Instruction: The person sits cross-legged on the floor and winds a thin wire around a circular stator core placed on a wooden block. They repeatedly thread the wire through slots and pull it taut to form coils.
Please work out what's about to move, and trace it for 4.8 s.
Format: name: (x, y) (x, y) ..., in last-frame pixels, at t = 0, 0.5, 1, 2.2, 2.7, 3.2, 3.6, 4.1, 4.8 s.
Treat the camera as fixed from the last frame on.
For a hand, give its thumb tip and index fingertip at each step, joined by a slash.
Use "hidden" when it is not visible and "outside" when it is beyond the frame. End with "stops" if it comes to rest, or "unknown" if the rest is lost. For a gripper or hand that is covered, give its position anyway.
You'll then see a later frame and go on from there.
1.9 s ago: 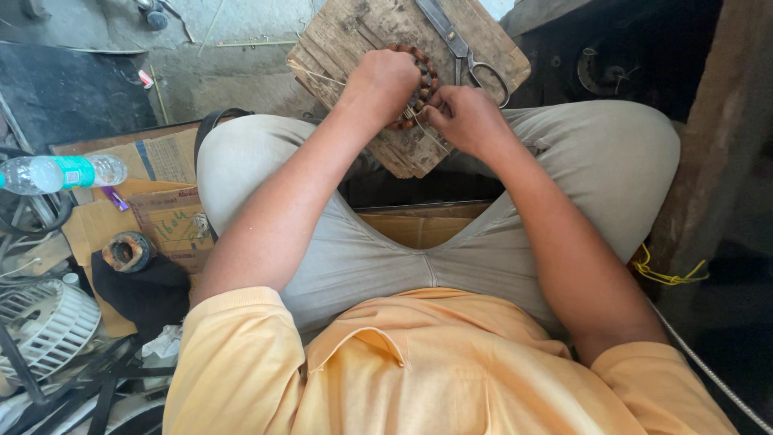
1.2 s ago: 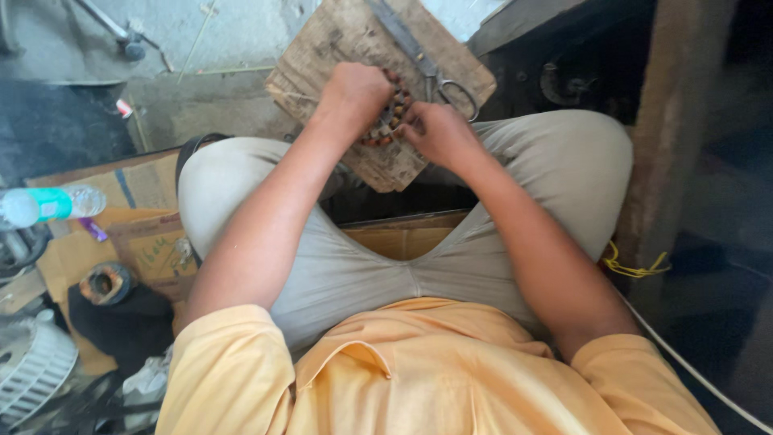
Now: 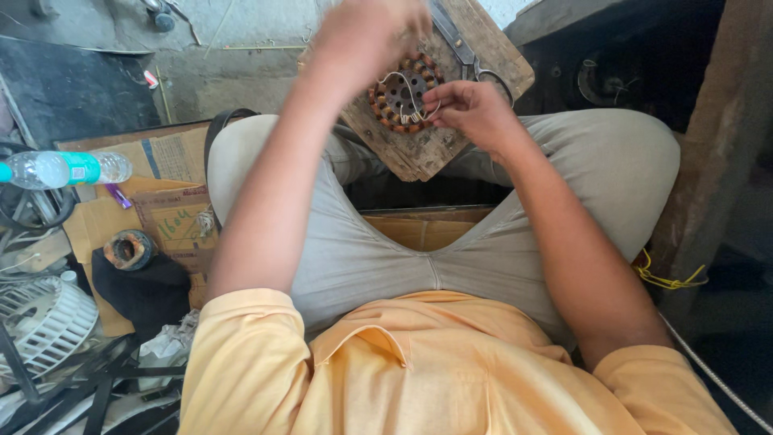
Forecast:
thin white winding string: (408, 88) (424, 106) (409, 104) (404, 81) (409, 89) (411, 90) (412, 90) (396, 82) (397, 87)
left hand: (410, 56)/(421, 51) (410, 77)/(408, 80) (393, 92)/(387, 74) (383, 50)/(379, 39) (392, 64)/(397, 55) (398, 72)/(397, 60) (396, 77)/(396, 67) (365, 49)/(364, 40) (377, 55)/(370, 44)
right hand: (437, 114)/(426, 99) (432, 107)/(429, 100) (431, 115)/(439, 108) (421, 116)/(428, 110) (421, 118)/(431, 112) (420, 116)/(430, 110) (421, 119)/(432, 112) (422, 119)/(430, 116) (420, 121)/(426, 115)

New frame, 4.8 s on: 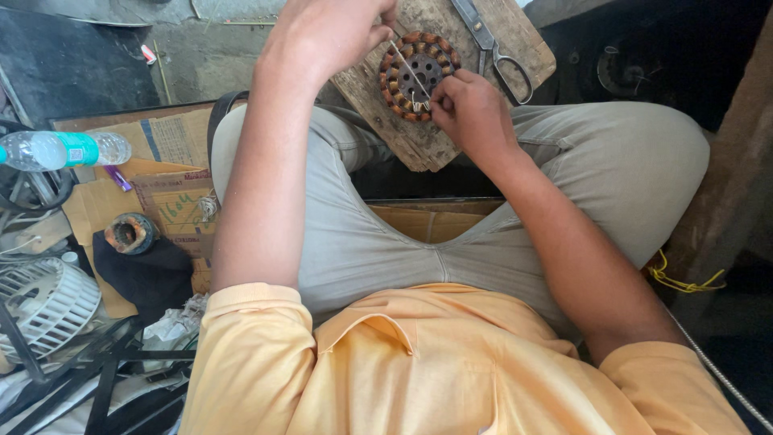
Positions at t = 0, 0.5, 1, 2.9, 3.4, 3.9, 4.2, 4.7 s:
thin white winding string: (411, 70) (419, 66) (469, 85) hidden (475, 112) (455, 127) (460, 125) (459, 118)
left hand: (390, 35)/(382, 22) (408, 17)/(397, 8) (456, 6)/outside unknown
right hand: (434, 108)/(440, 102) (436, 94)/(437, 82) outside/(542, 20) (588, 292)/(603, 250) (500, 62)/(522, 4) (506, 50)/(522, 38) (476, 85)/(481, 74) (475, 115)/(480, 102)

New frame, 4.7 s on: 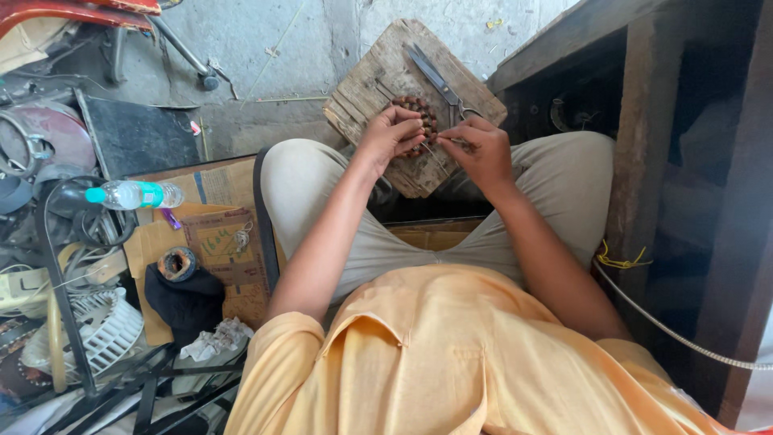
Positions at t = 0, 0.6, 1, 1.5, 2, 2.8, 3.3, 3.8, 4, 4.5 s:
thin white winding string: (431, 147) (427, 151) (427, 154) (424, 157) (424, 159) (416, 153) (375, 130) (369, 134) (429, 158) (426, 154)
left hand: (416, 120)/(417, 118) (415, 142)/(410, 136) (418, 150)/(410, 143) (414, 163)/(408, 133) (411, 161)/(410, 136) (410, 135)/(406, 127) (291, 96)/(299, 99) (351, 96)/(352, 89) (404, 133)/(407, 133) (404, 141)/(403, 131)
right hand: (440, 142)/(443, 133) (446, 147)/(449, 139) (448, 141)/(451, 135) (440, 152)/(441, 147) (435, 154)/(437, 148) (420, 156)/(427, 154) (425, 152)/(430, 150) (429, 153)/(422, 154) (432, 147)/(422, 149) (432, 145)/(422, 146)

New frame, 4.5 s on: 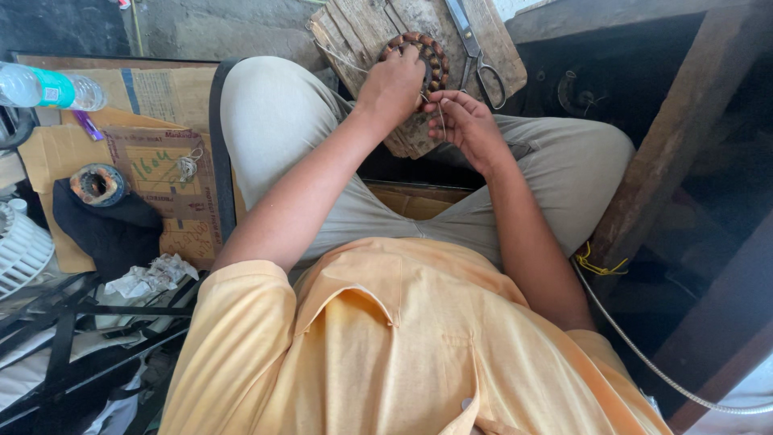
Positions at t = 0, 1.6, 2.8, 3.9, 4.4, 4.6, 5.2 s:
thin white winding string: (435, 109) (466, 118) (420, 105) (445, 122) (432, 117) stops
left hand: (412, 86)/(413, 73) (481, 23)/outside outside (423, 108)/(417, 97) (421, 93)/(416, 86) (424, 92)/(416, 88) (418, 85)/(414, 81)
right hand: (446, 100)/(433, 98) (504, 129)/(499, 131) (487, 188)/(482, 180) (479, 86)/(475, 89) (448, 117)/(453, 113) stops

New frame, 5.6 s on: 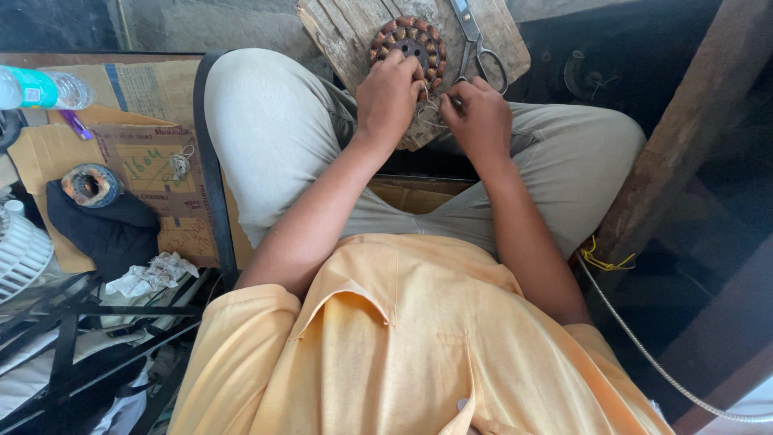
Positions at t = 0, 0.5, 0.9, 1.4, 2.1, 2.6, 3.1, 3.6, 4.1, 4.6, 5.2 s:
thin white winding string: (429, 111) (425, 99) (411, 68) (337, 44) (426, 86) (428, 88) (405, 70) (417, 77) (460, 86) (566, 67) (550, 161)
left hand: (423, 84)/(417, 79) (414, 78)/(409, 71) (345, 16)/(354, 2) (288, 60)/(283, 38) (383, 79)/(383, 69) (402, 79)/(400, 62) (372, 29)/(365, 59) (406, 59)/(394, 79) (435, 61)/(412, 51) (475, 119)/(460, 99) (476, 173)/(487, 128)
right hand: (442, 98)/(451, 97) (435, 96)/(442, 95) (433, 91)/(440, 104) (450, 85)/(444, 94) (457, 83)/(449, 88) (457, 82)/(449, 87) (440, 95)/(441, 86) (429, 100)/(431, 71) (531, 111)/(512, 110) (612, 183)/(594, 112) (682, 141)/(630, 113)

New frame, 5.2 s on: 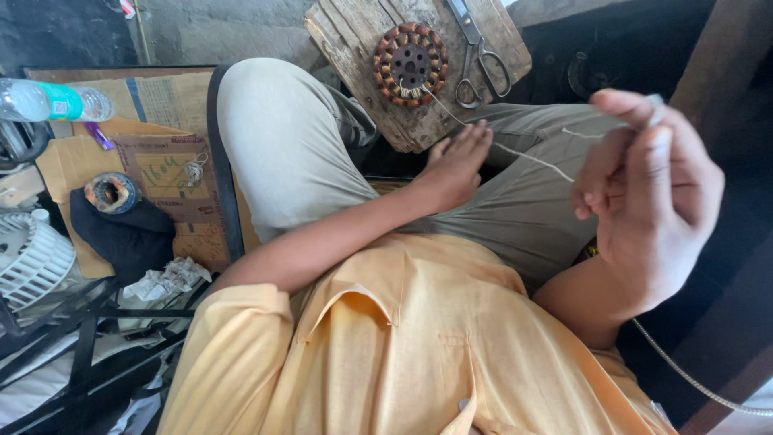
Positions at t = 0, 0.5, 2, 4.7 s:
thin white winding string: (531, 158) (476, 156) (452, 104) (437, 93)
left hand: (475, 175)/(485, 131) (442, 60)/(471, 68) (435, 71)/(447, 61) outside
right hand: (659, 134)/(607, 108) (507, 219)/(491, 216) (463, 94)/(469, 85) (452, 86)/(457, 89)

